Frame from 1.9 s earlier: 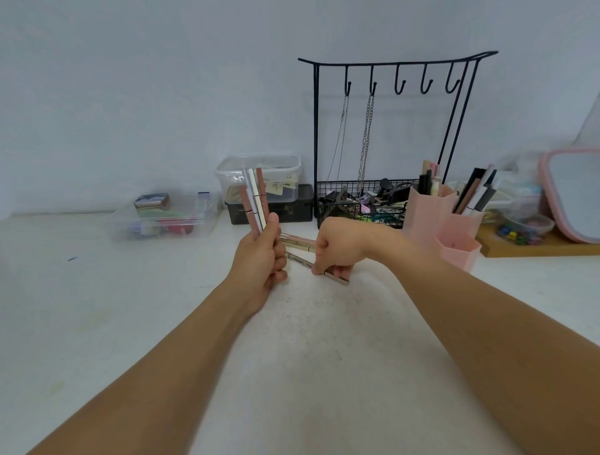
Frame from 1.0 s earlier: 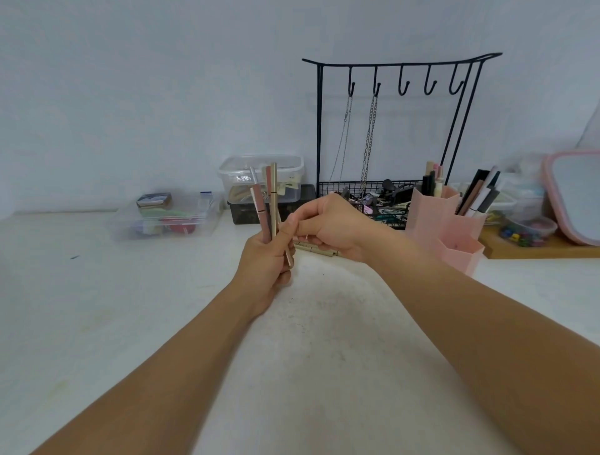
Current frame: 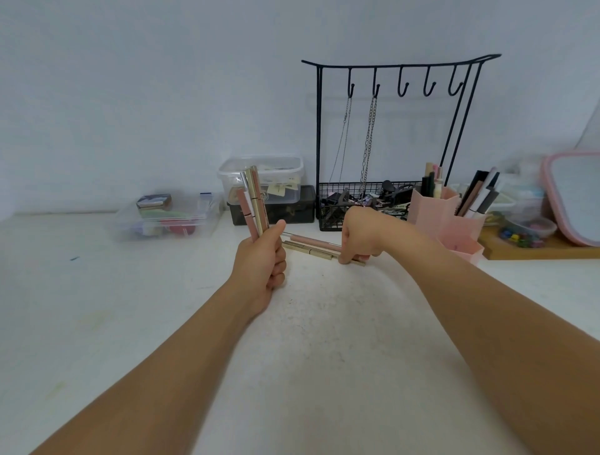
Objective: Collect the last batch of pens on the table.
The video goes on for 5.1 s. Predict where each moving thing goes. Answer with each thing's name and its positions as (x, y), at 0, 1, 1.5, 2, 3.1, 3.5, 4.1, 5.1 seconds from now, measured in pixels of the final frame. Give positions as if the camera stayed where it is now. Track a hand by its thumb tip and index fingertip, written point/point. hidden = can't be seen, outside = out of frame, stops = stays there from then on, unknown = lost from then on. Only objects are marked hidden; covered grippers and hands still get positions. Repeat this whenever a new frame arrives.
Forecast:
gold pen: (329, 253) (266, 213) hidden hidden hidden hidden hidden hidden
shiny silver pen: (309, 239) (309, 239) (309, 239) (317, 243) (263, 223) hidden hidden hidden
gold pen: (305, 250) (305, 250) (305, 250) (305, 250) (305, 250) (305, 250) (294, 208) hidden
dusty pink pen: (321, 245) (321, 245) (321, 245) (321, 245) (318, 246) (317, 246) (312, 266) (312, 266)
left hand: (286, 225)/(267, 247) (288, 215)/(294, 244) (281, 220)/(265, 245) (285, 222)/(274, 246) (274, 225)/(283, 235) (272, 220)/(280, 236) (271, 206)/(275, 238) (275, 227)/(271, 237)
right hand: (340, 261)/(349, 252) (281, 252)/(285, 252) (335, 240)/(345, 237) (328, 260)/(345, 256) (274, 249)/(278, 250) (310, 249)/(318, 248) (304, 232)/(314, 241) (302, 254)/(309, 250)

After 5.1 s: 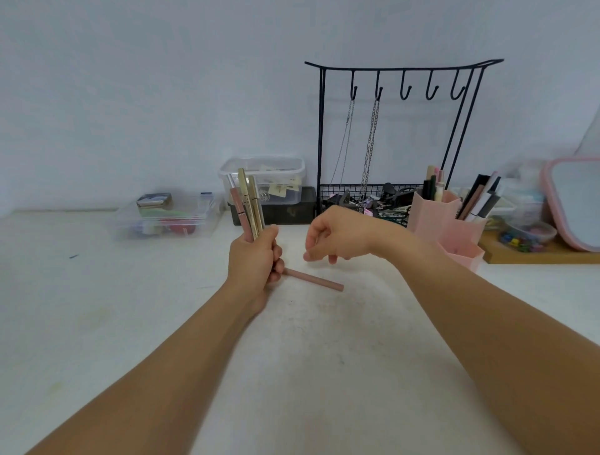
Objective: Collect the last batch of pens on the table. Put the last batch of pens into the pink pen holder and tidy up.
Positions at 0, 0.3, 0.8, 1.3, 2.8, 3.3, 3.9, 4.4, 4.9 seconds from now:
bunch of metallic and pink pens: (250, 219) (250, 219) (263, 217) (284, 220) (419, 247) (452, 227) (426, 257) (419, 190) (377, 224)
dusty pink pen: (312, 279) (314, 279) (312, 216) (299, 218) hidden hidden hidden hidden hidden
pink pen holder: (444, 234) (444, 234) (444, 234) (444, 234) (444, 234) (446, 238) (399, 239) (336, 256) (337, 259)
left hand: (276, 228)/(272, 238) (275, 227)/(270, 240) (287, 211)/(278, 242) (322, 241)/(305, 251) (354, 270)/(348, 264) (348, 272)/(348, 274) (350, 266)/(327, 231) (344, 262)/(326, 226) (343, 260)/(318, 231)
right hand: (302, 256)/(310, 252) (305, 283)/(322, 281) (305, 227)/(306, 235) (296, 235)/(299, 241) (389, 208)/(400, 235) (418, 208)/(430, 229) (398, 252)/(416, 266) (400, 145)/(406, 174) (350, 191)/(355, 214)

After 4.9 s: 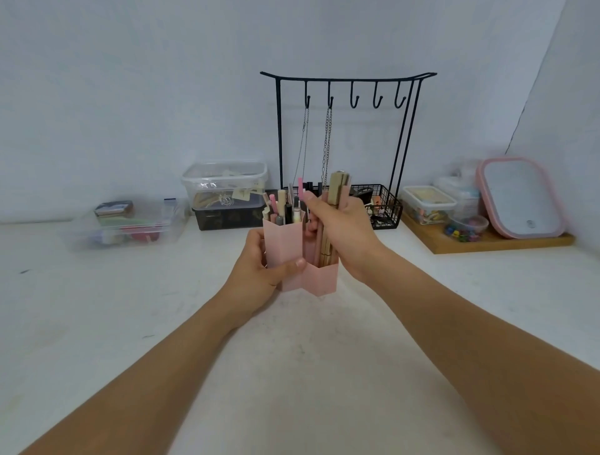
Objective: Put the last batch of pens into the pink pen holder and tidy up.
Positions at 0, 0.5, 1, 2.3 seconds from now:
bunch of metallic and pink pens: (331, 223) (328, 226) (330, 237) (330, 223)
pink pen holder: (299, 258) (299, 256) (304, 254) (311, 238)
left hand: (303, 258)/(280, 233) (299, 258)/(289, 230) (294, 252)/(283, 222) (292, 253)/(283, 224)
right hand: (306, 194)/(311, 215) (297, 209)/(306, 215) (316, 189)/(325, 187) (296, 257)/(335, 198)

